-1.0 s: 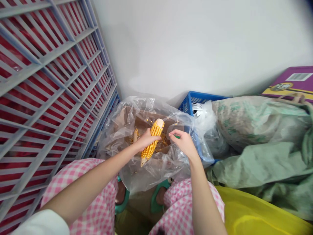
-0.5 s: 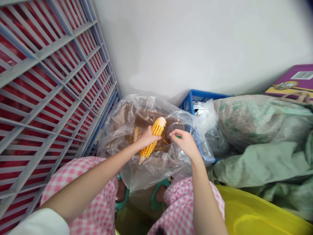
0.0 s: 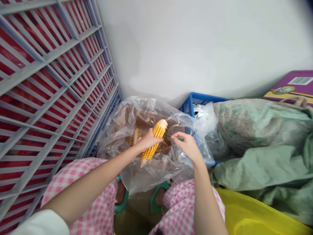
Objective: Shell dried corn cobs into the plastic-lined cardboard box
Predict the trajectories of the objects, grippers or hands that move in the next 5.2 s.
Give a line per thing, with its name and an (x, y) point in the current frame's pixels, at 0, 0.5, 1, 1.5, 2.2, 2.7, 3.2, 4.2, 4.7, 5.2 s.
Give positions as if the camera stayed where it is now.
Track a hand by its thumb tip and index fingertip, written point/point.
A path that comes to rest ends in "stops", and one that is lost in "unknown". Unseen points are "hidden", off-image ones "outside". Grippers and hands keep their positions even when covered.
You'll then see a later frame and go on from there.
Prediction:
yellow dried corn cob: (154, 142) (154, 142) (149, 142) (148, 141) (147, 141) (152, 141) (151, 141) (147, 144) (150, 138) (152, 136)
small green-handled pick tool: (178, 138) (178, 139) (167, 140) (161, 137) (163, 138) (177, 136) (172, 136) hidden hidden hidden
left hand: (162, 140)/(157, 134) (162, 141)/(157, 135) (156, 142)/(151, 134) unknown
right hand: (174, 138)/(172, 140) (173, 138)/(172, 142) (164, 138)/(162, 142) (161, 136)/(158, 139) (161, 136)/(161, 141) (173, 134)/(173, 140) (168, 134)/(168, 140) (158, 139)/(157, 140) (161, 138)/(158, 136) (164, 134)/(160, 134)

